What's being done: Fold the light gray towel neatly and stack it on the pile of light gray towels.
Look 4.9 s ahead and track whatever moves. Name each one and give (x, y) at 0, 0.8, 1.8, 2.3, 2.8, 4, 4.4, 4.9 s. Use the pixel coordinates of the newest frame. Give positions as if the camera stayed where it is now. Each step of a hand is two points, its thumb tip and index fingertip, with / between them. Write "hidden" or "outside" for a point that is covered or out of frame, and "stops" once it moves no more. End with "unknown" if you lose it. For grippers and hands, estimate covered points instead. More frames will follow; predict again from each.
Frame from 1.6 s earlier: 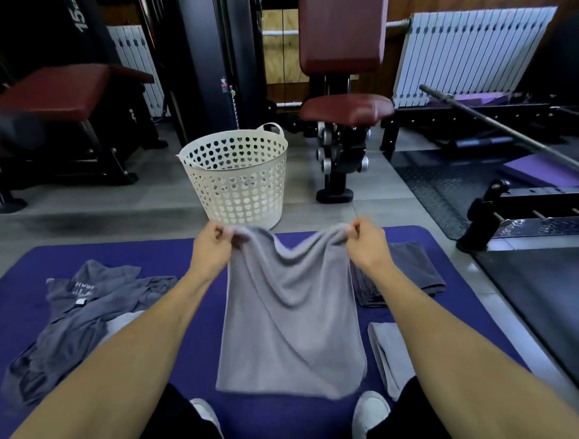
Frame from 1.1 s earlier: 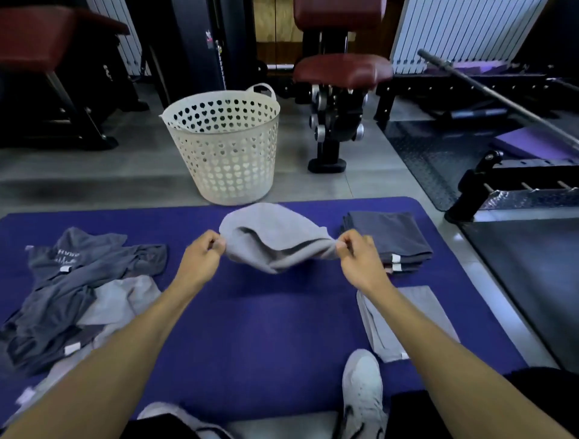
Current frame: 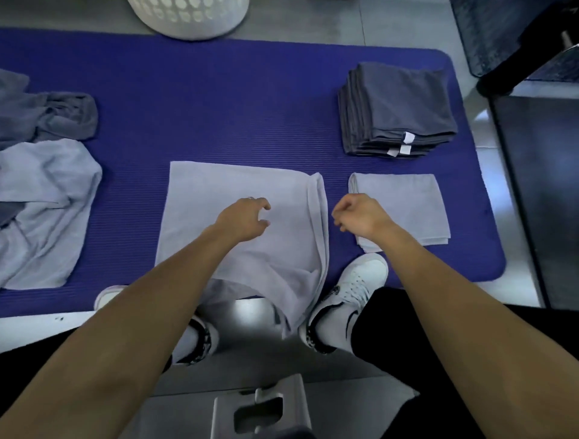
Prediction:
left hand: (268, 220)/(267, 206) (275, 221)/(279, 189) (275, 219)/(277, 191) (249, 279)/(256, 274) (252, 311)/(260, 307) (298, 318)/(298, 310) (291, 315)/(298, 312) (295, 322)/(305, 317)
right hand: (338, 215)/(332, 217) (310, 183)/(317, 182) (327, 198)/(325, 196) (300, 321)/(298, 327) (285, 321)/(285, 319) (306, 316)/(304, 306) (308, 323)/(308, 306) (311, 316)/(310, 311)

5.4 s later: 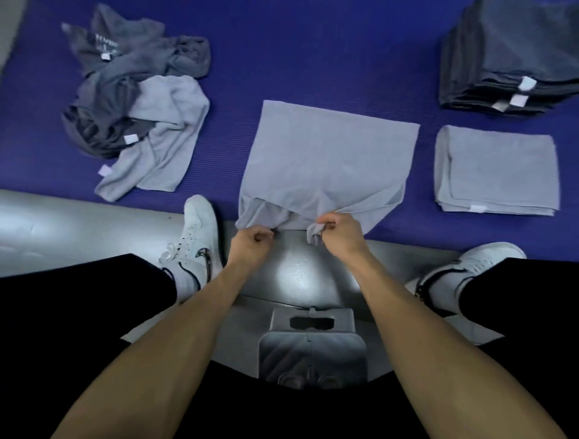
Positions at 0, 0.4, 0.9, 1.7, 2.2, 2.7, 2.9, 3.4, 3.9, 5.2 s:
light gray towel: (326, 170) (320, 166) (319, 163) (325, 161) (364, 26) (345, 85) outside (339, 138) (326, 167) (349, 161)
left hand: (268, 239)/(273, 236) (246, 242)/(242, 235) (241, 207)/(239, 210) (266, 161)/(263, 166) outside outside outside (250, 81)/(254, 87) (288, 146)/(289, 148) (408, 118)/(405, 121)
right hand: (325, 229)/(315, 224) (321, 237)/(314, 232) (323, 231)/(319, 226) (385, 162)/(385, 170) outside outside outside (439, 110)/(431, 118) (388, 163)/(386, 165) (408, 195)/(404, 202)

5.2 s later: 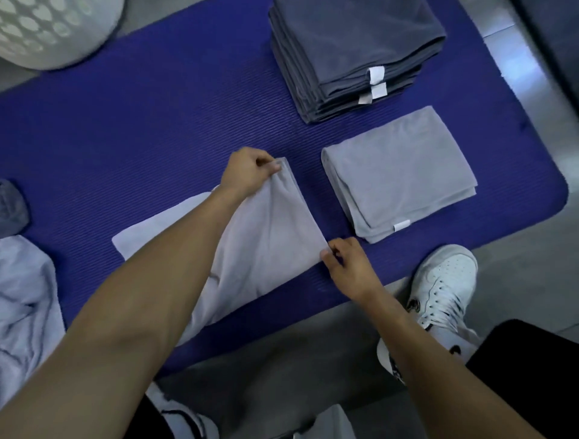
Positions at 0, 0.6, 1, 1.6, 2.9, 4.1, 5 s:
light gray towel: (240, 249) (240, 237) (223, 260) (83, 296) (112, 378) (98, 225) (248, 278)
left hand: (277, 164)/(277, 166) (275, 159)/(267, 157) (232, 165)/(226, 175) outside outside outside/(19, 296) (181, 252)/(181, 257)
right hand: (323, 251)/(324, 257) (325, 242)/(326, 252) (325, 245)/(330, 256) (199, 42)/(216, 52) unknown

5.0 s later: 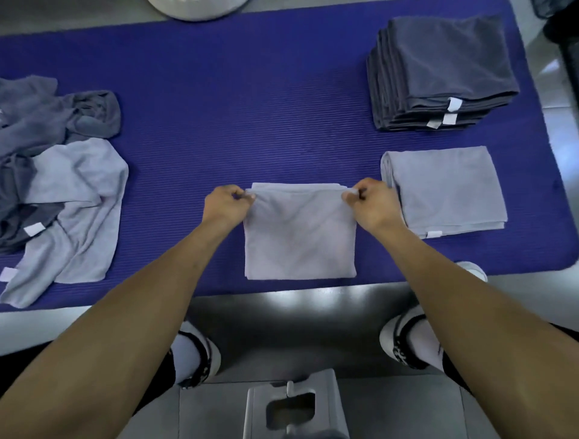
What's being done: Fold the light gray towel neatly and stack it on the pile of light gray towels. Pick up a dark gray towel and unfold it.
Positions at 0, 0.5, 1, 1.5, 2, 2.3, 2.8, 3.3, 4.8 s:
light gray towel: (300, 232) (297, 221) (296, 223) (312, 219) (495, 232) (535, 215) (465, 193) (466, 188) (453, 201)
left hand: (254, 192)/(250, 197) (280, 257)/(283, 232) (270, 271)/(277, 247) (277, 203)/(275, 199) (419, 217)/(416, 199) (463, 174)/(455, 154) (423, 165)/(401, 152) (431, 168)/(425, 140) (23, 233)/(34, 233)
right hand: (348, 190)/(352, 198) (327, 248)/(321, 230) (324, 271)/(324, 245) (356, 219)/(362, 212) (535, 196)/(546, 190) (574, 173)/(572, 172) (488, 179)/(491, 180) (482, 177)/(490, 154) (47, 194)/(46, 194)

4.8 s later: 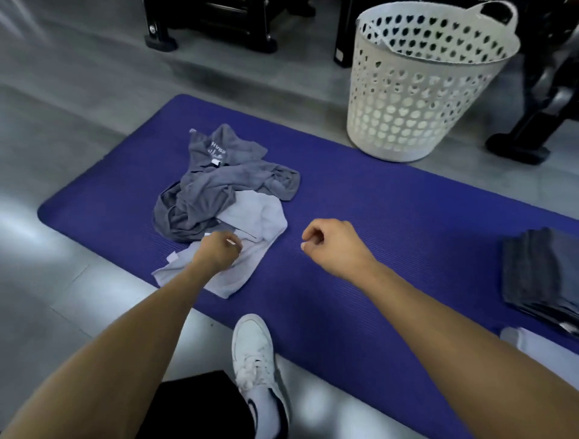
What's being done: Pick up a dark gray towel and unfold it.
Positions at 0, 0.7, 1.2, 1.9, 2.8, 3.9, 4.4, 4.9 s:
dark gray towel: (235, 184) (240, 192) (289, 223) (382, 276) (350, 260) (350, 259) (338, 243) (341, 245)
left hand: (238, 246)/(242, 248) (217, 204)/(219, 208) (330, 207)/(343, 208) outside outside (538, 286)/(540, 287) (547, 274)/(543, 283) (567, 309)/(545, 305)
right hand: (306, 243)/(305, 242) (279, 208)/(275, 210) (362, 233)/(364, 208) outside outside outside outside outside

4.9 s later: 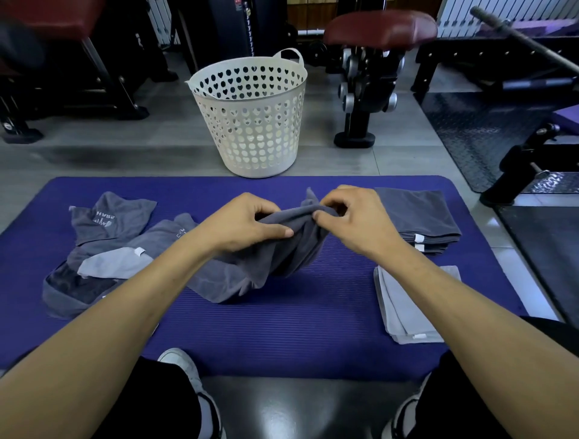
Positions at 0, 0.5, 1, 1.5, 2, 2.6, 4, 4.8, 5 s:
dark gray towel: (244, 258) (246, 246) (255, 239) (262, 238) (260, 243) (251, 260) outside (262, 19) outside
left hand: (293, 230)/(285, 233) (255, 204)/(265, 204) (280, 192)/(277, 183) (274, 194)/(271, 182) (275, 200)/(275, 192) (254, 218)/(248, 218) unknown
right hand: (317, 213)/(321, 217) (323, 203)/(331, 193) (305, 194)/(295, 189) (302, 193)/(302, 185) (304, 194)/(322, 201) (330, 201)/(328, 204) unknown

